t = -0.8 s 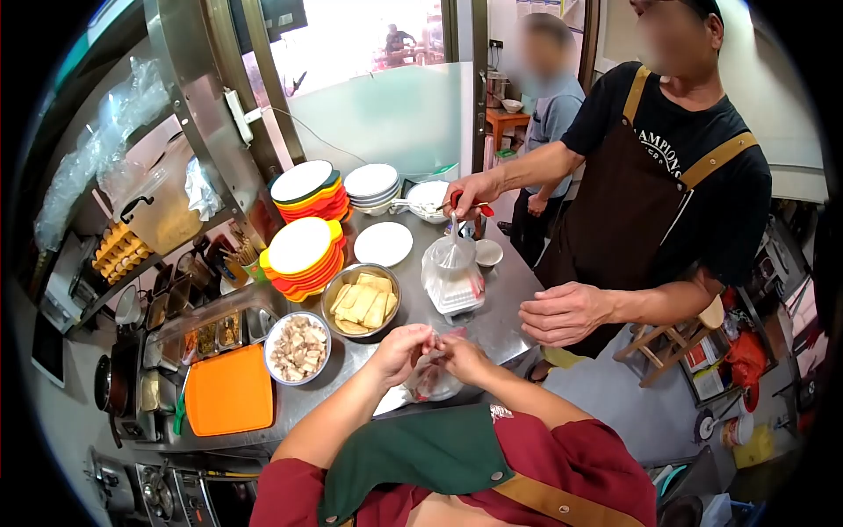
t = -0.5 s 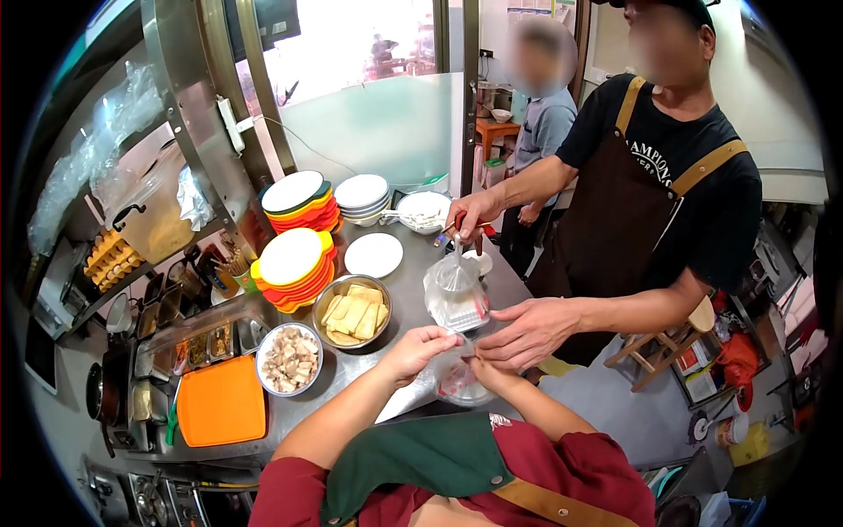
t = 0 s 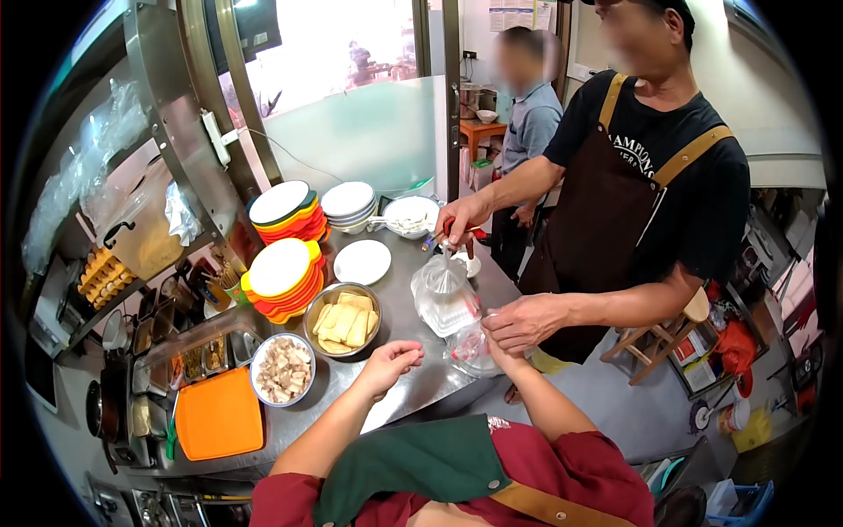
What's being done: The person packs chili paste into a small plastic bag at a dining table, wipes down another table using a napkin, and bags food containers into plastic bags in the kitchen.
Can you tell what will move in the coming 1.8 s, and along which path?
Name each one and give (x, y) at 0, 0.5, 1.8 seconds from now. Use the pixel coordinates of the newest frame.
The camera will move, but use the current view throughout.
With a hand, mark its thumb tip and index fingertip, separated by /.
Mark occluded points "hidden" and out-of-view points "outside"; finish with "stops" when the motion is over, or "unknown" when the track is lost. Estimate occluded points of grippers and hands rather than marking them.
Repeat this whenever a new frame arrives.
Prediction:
clear plastic bag with red print holding a round food container: (473, 352) (475, 353) (520, 273)
left hand: (416, 352)/(420, 348) (382, 415)/(372, 400) (380, 358)/(387, 367)
right hand: (483, 329)/(485, 326) (478, 334)/(486, 332) (478, 355)/(477, 340)

